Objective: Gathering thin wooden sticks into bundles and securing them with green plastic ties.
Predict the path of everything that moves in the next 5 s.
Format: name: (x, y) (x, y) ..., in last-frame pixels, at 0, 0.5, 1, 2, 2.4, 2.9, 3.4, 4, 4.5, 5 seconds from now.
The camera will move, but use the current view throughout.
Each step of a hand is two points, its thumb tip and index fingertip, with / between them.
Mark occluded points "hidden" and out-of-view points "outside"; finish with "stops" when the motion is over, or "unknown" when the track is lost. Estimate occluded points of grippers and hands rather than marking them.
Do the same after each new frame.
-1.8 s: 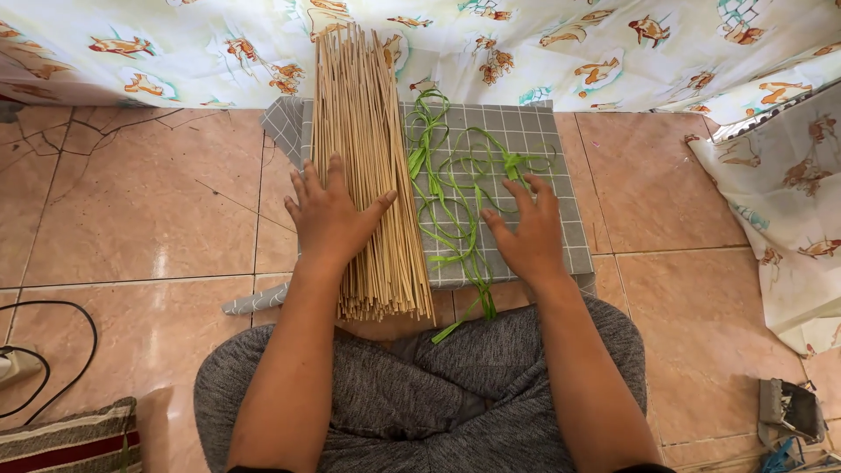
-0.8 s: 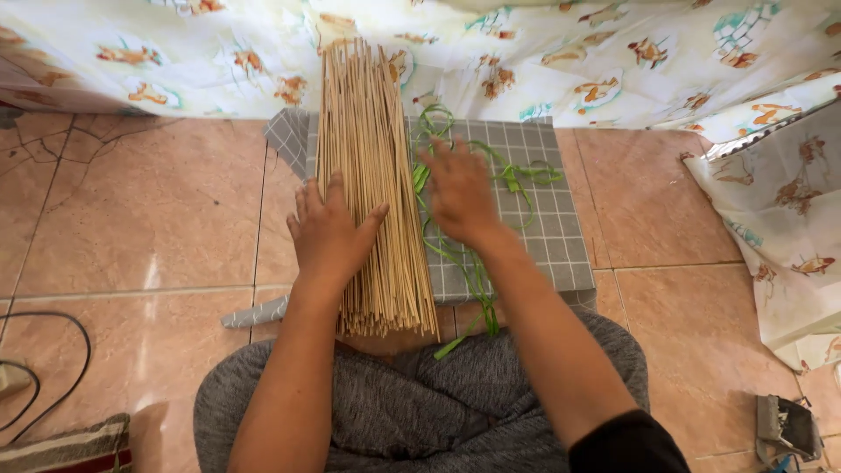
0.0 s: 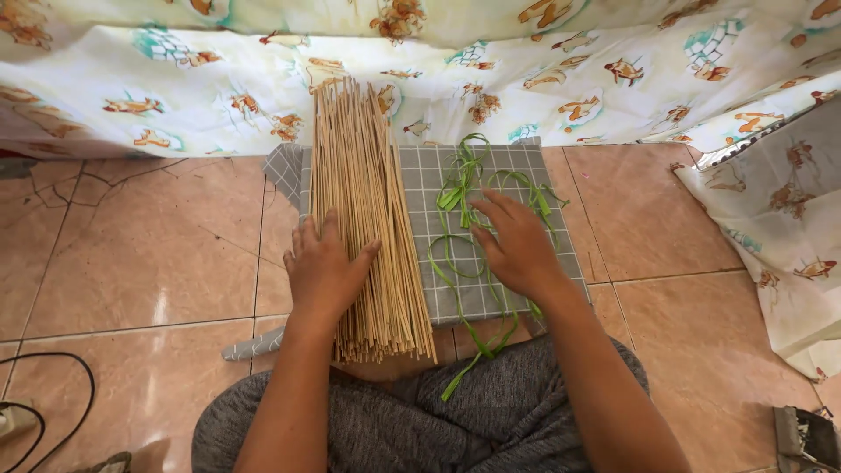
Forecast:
green plastic ties: (476, 223) (525, 224) stops
bundle of thin wooden sticks: hidden hidden hidden (341, 220) (349, 224) (346, 221) (373, 245) (442, 250) (445, 211) (499, 225)
single thin wooden stick: hidden hidden hidden hidden hidden (439, 191) (440, 212) (468, 195) (507, 172) (542, 197)
left hand: (377, 241)/(331, 214) (381, 241)/(336, 217) (388, 233)/(345, 225) (356, 224)/(336, 212) (368, 206)/(361, 209) (368, 220)/(361, 209) (391, 267)/(390, 246) (446, 317)/(442, 268) (465, 267)/(468, 227) (517, 258)/(523, 252)
right hand: (475, 230)/(471, 204) (521, 249)/(516, 233) (502, 259)/(501, 240) (505, 261)/(504, 239) (504, 264)/(502, 242) (494, 246)/(495, 231) (454, 257)/(448, 238) (450, 244)/(440, 253) (485, 223)/(469, 254) (517, 204)/(486, 205)

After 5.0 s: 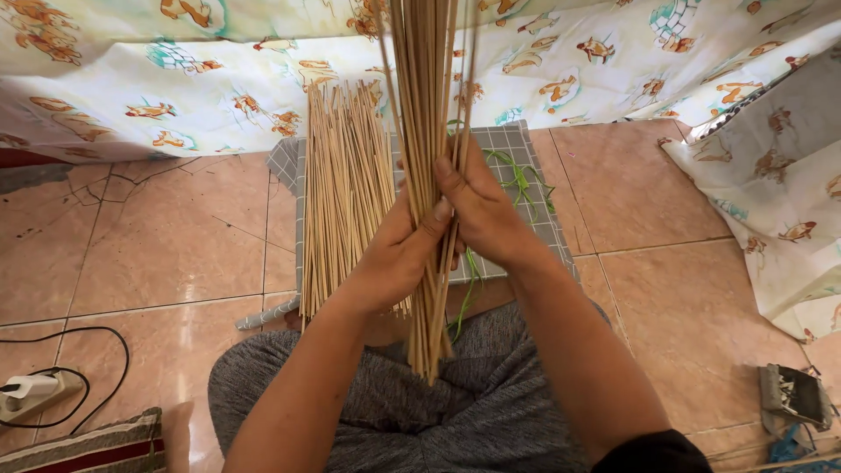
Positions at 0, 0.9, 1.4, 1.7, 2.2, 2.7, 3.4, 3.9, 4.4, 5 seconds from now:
bundle of thin wooden sticks: (430, 171) (526, 132) (550, 150) (562, 212) (562, 192) (576, 206) (562, 154) (555, 140) (530, 148) (541, 144)
left hand: (444, 197)/(458, 197) (492, 225)/(487, 220) (471, 231)/(459, 237) (499, 234)/(488, 231) (445, 244)/(439, 152) (468, 268)/(466, 212) (479, 245)/(487, 217) (482, 228)/(473, 232) (474, 240)/(458, 255) (477, 231)/(457, 248)
right hand: (435, 148)/(420, 155) (450, 168)/(461, 175) (443, 191)/(456, 161) (487, 202)/(496, 178) (534, 171)/(542, 154) (575, 174)/(587, 166) (457, 192)/(487, 148) (449, 189)/(458, 171) (440, 194)/(448, 178) (435, 193)/(445, 174)

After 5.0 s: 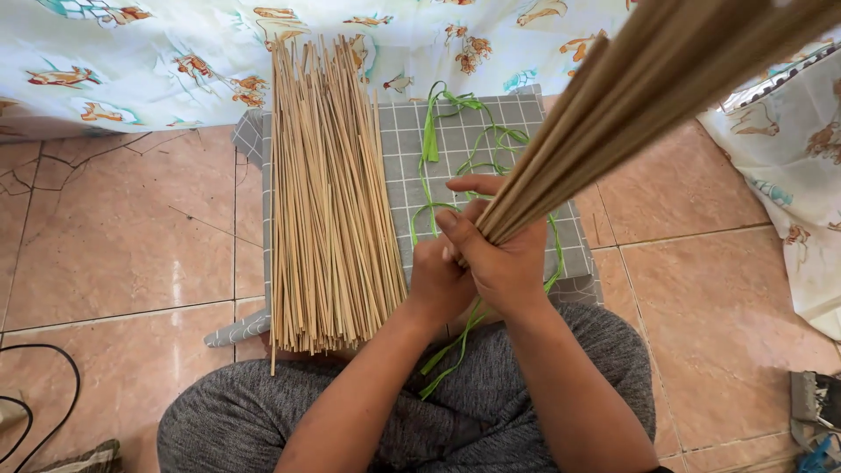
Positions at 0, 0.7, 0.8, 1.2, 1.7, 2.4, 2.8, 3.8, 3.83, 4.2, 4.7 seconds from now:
bundle of thin wooden sticks: (578, 145) (593, 152) (591, 154) (583, 146) (590, 141) (594, 124) (589, 126) (560, 130) (557, 127) (605, 152) (598, 153)
small bunch of wooden sticks: hidden hidden hidden (287, 210) (288, 204) (369, 187) (339, 146) hidden hidden hidden hidden
left hand: (488, 245)/(464, 267) (436, 307)/(421, 215) (352, 254)/(334, 209) (317, 240)/(288, 240) (297, 235)/(285, 225) (381, 230)/(395, 215) (417, 199)/(450, 217) (479, 284)/(485, 258) (480, 277)/(485, 251) (490, 254)/(488, 236) (492, 246)/(484, 255)
right hand: (439, 212)/(452, 185) (466, 197)/(472, 190) (472, 195)/(478, 191) (464, 194)/(470, 190) (466, 191)/(471, 189) (468, 189)/(471, 183) (475, 188)/(467, 179) (476, 200)/(463, 234) (470, 206)/(458, 236) (463, 200)/(479, 183) (455, 207)/(468, 193)

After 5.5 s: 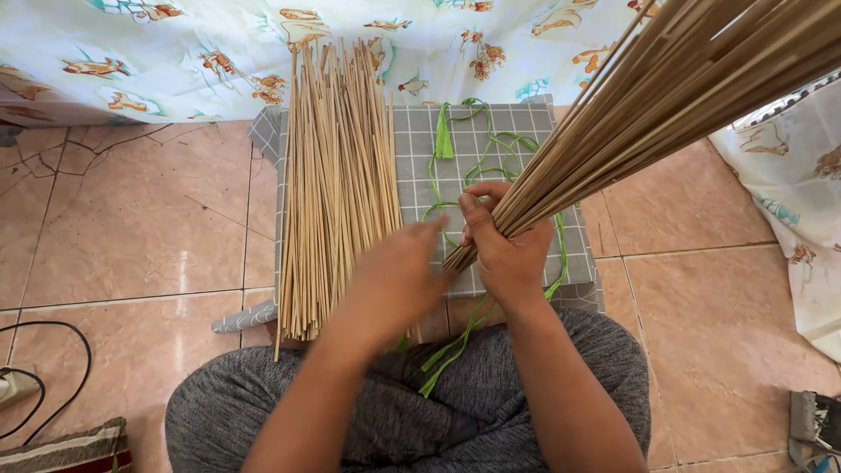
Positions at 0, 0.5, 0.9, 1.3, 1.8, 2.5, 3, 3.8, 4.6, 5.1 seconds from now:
bundle of thin wooden sticks: (598, 145) (601, 143) (596, 145) (596, 144) (598, 133) (611, 146) (630, 171) (621, 163) (613, 155) (608, 148)
single thin wooden stick: hidden hidden (322, 188) (425, 202) (511, 151) (556, 116) (611, 125) (575, 135) (576, 119) (568, 111)
single thin wooden stick: hidden hidden hidden hidden hidden hidden hidden hidden (325, 195) (347, 163)
left hand: (444, 279)/(445, 225) (342, 229)/(325, 228) (335, 227)/(332, 224) (431, 216)/(432, 209) (458, 238)/(461, 231) (482, 274)/(476, 228) (495, 263)/(480, 252) (446, 296)/(444, 228) (337, 230)/(331, 221) (356, 190)/(357, 182)
right hand: (466, 195)/(470, 191) (462, 198)/(468, 192) (463, 196)/(469, 193) (466, 192)/(469, 190) (458, 207)/(459, 200) (461, 212)/(477, 196) (475, 208)/(482, 203) (474, 220)/(476, 212) (462, 218)/(466, 211) (462, 213)/(464, 208)

